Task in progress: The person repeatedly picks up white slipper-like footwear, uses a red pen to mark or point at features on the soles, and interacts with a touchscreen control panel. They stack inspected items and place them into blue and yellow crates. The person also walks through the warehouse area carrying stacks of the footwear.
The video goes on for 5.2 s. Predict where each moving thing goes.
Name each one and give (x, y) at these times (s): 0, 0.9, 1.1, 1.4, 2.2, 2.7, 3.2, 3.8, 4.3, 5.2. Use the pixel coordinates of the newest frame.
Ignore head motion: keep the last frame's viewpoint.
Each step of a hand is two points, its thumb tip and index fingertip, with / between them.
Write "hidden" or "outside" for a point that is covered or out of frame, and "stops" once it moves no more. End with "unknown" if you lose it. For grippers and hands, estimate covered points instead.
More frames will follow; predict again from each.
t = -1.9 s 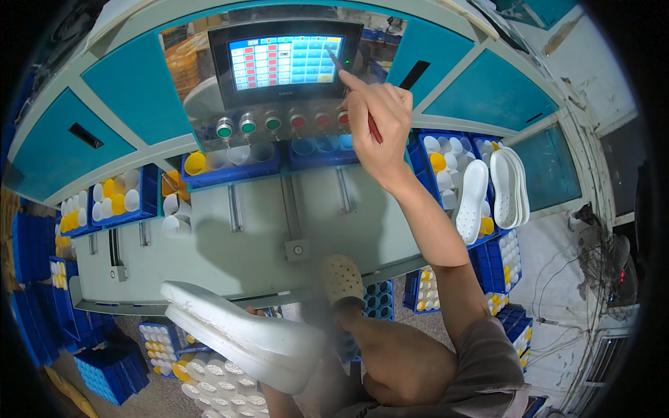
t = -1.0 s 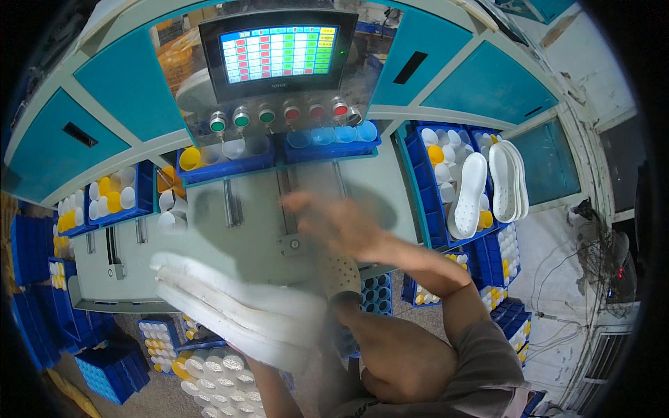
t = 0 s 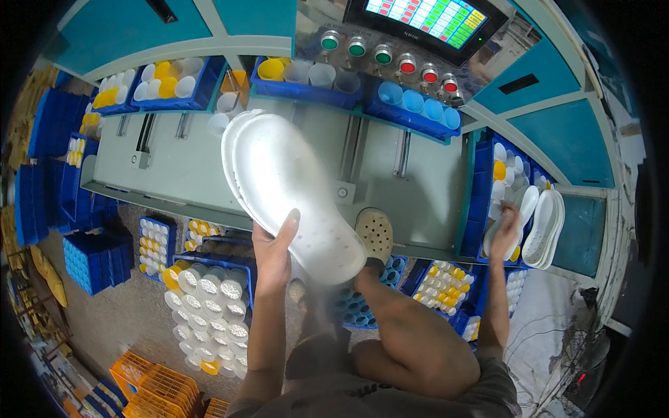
red pen: hidden (389, 237) (360, 223) (351, 229) (350, 227) (350, 239) (327, 234) (448, 171) (388, 150) (293, 128)
white shoe sole: (274, 178) (336, 184) (297, 157) (291, 157) (245, 218) (241, 224) (236, 236) (231, 232) (293, 168) (244, 192)
white shoe sole: (295, 199) (270, 195) (276, 205) (268, 215) (266, 268) (266, 278) (231, 202) (249, 207) (262, 211) (207, 307)
left hand: (291, 215)/(280, 201) (249, 232)/(255, 205) (235, 244)/(259, 206) (264, 236)/(273, 213) (225, 233)/(237, 208) (228, 244)/(239, 220) (233, 240)/(243, 223) (228, 237)/(242, 214) (257, 223)/(266, 204) (203, 316)/(204, 286)
right hand: (507, 212)/(504, 205) (365, 233)/(360, 217) (345, 249)/(340, 229) (329, 273)/(324, 239) (320, 293)/(316, 260) (319, 298)/(315, 274) (307, 310)/(296, 255) (425, 160)/(426, 125) (297, 191)/(306, 134) (262, 131)/(250, 114)

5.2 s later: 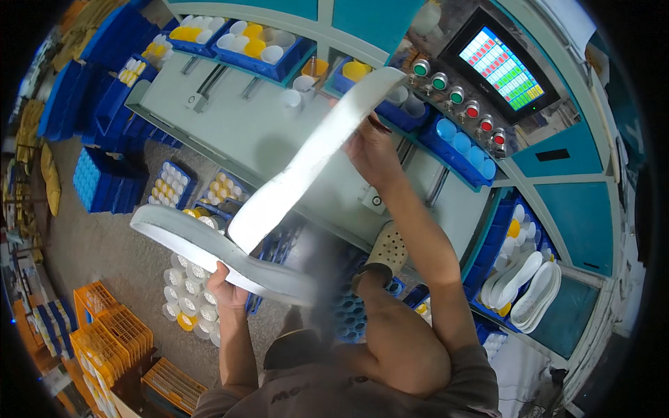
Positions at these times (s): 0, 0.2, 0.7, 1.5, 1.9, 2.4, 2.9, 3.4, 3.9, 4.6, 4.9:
red pen: (376, 123) (378, 131) (365, 157) (489, 149) (512, 124) (520, 131) (529, 131) (524, 131) hidden hidden hidden
white shoe sole: (314, 159) (317, 169) (308, 165) (286, 225) (294, 230) (306, 231) (310, 237) (308, 234) (333, 198) (536, 287) (534, 291)
white shoe sole: (222, 256) (216, 262) (253, 221) hidden hidden (290, 228) (295, 234) (295, 232) (306, 211) (350, 178) (351, 174)
left hand: (215, 262)/(226, 236) (208, 268)/(218, 240) (236, 221)/(250, 207) (281, 229)/(301, 228) (272, 230)/(302, 229) (285, 228)/(302, 231) (294, 232)/(308, 239) (295, 232)/(309, 238) (301, 194)/(316, 195) (350, 192)/(341, 172) (347, 187)/(340, 168)
right hand: (352, 116)/(344, 98) (354, 118)/(341, 99) (329, 154)/(345, 148) (468, 129)/(480, 111) (508, 117)/(514, 106) (515, 124)/(523, 116) (526, 122)/(533, 115) (520, 125)/(526, 119) (460, 158)/(466, 140) (535, 299)/(540, 300) (519, 301)/(523, 304)

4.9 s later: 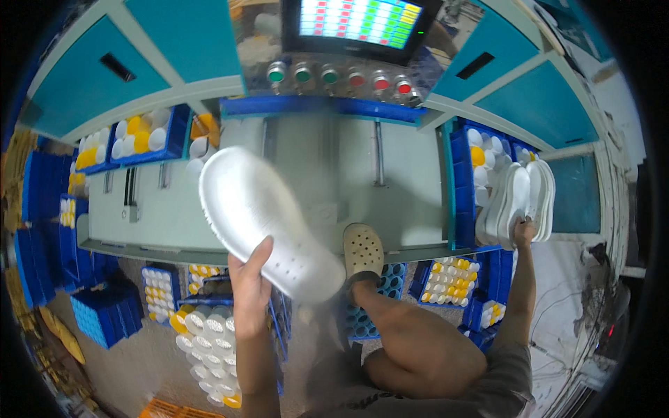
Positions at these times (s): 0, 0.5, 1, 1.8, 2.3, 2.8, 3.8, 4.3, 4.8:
red pen: hidden hidden (349, 241) (352, 254) (340, 253) (349, 257) (391, 94) (388, 86) (425, 69)
white shoe sole: (531, 199) (518, 207) stops
white shoe sole: (268, 225) (269, 232) (247, 254) (228, 271) (242, 274) (247, 248) (269, 287) (268, 287) (270, 276)
left hand: (268, 242)/(258, 222) (249, 260)/(249, 232) (160, 273)/(166, 245) (157, 310)/(139, 266) (152, 284)/(160, 256) (232, 273)/(222, 241) (239, 288)/(263, 266) (238, 288)/(267, 267) (232, 290)/(259, 265)
right hand: (521, 216)/(527, 216) (390, 241)/(386, 209) (339, 270)/(331, 241) (332, 270)/(328, 270) (330, 279)/(319, 255) (327, 263)/(315, 245) (383, 95)/(380, 73) (377, 82)/(376, 62) (418, 68)/(418, 50)

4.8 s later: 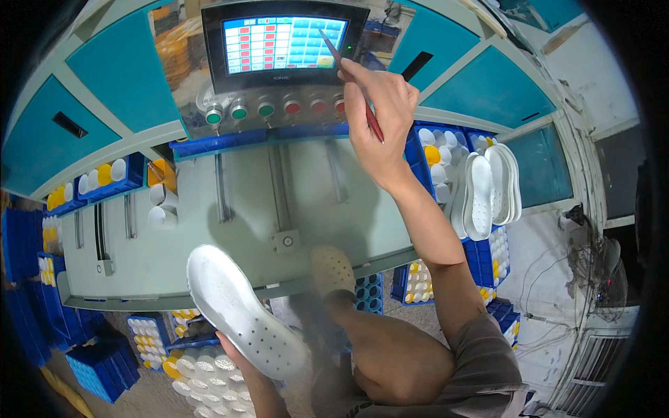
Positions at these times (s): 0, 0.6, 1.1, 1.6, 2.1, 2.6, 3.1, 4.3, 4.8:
red pen: (354, 88) (340, 91) (350, 107) (359, 110) (346, 124) (221, 203) (256, 202) (351, 85) hidden
white shoe sole: (246, 311) (244, 313) (240, 310) (215, 305) (175, 336) (228, 321) (201, 306) (249, 275) (246, 267)
left hand: (212, 331)/(233, 303) (214, 334)/(232, 307) (217, 335)/(229, 310) (207, 313)/(209, 290) (167, 340)/(198, 298) (210, 340)/(231, 313) (163, 371)/(153, 343) (244, 349)/(242, 324) (258, 342)/(245, 316)
right hand: (347, 88)/(345, 69) (333, 92)/(331, 75) (342, 102)/(338, 88) (357, 109)/(348, 91) (348, 130)/(337, 103) (236, 237)/(227, 207) (255, 234)/(238, 202) (345, 89)/(342, 75) (345, 158)/(345, 141)

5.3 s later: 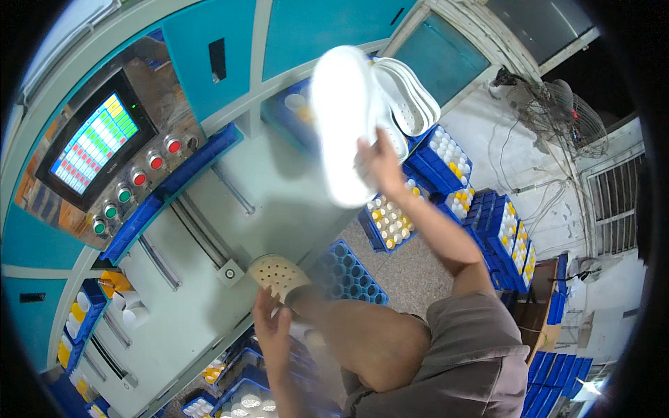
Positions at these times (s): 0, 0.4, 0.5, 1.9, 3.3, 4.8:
white shoe sole: (357, 146) (357, 146) (357, 146) (352, 146) outside hidden
white shoe sole: (372, 129) (372, 129) (372, 129) (371, 131) outside hidden
white shoe sole: (347, 123) (385, 120) (386, 120) (372, 121) outside (518, 391)
white shoe sole: (364, 136) (364, 136) (364, 136) (358, 139) outside hidden
left hand: (286, 313)/(260, 292) (253, 341)/(247, 334) (253, 341)/(248, 334) (267, 296)/(263, 291) outside (530, 377)/(537, 371)
right hand: (359, 144)/(368, 128) (391, 127)/(391, 131) (392, 128)/(390, 131) (374, 124)/(363, 126) outside (503, 404)/(504, 404)

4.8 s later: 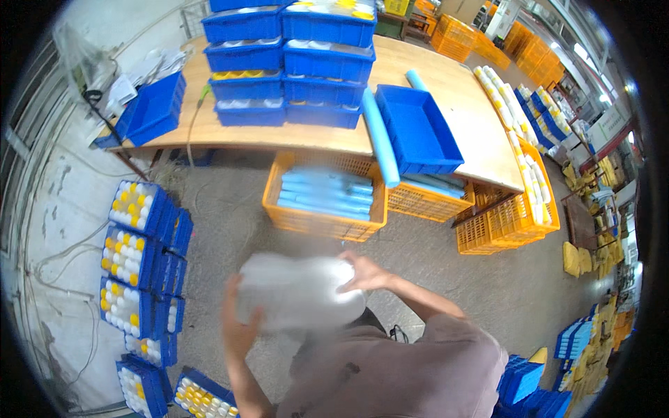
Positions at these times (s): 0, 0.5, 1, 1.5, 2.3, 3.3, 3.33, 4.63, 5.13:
red pen: hidden hidden (179, 332) outside hidden hidden hidden hidden hidden
left hand: (260, 310)/(235, 280) (280, 275)/(273, 272) (258, 375)/(254, 375) outside outside unknown
right hand: (342, 288)/(341, 257) (426, 114)/(449, 111) (179, 338)/(185, 338) outside unknown

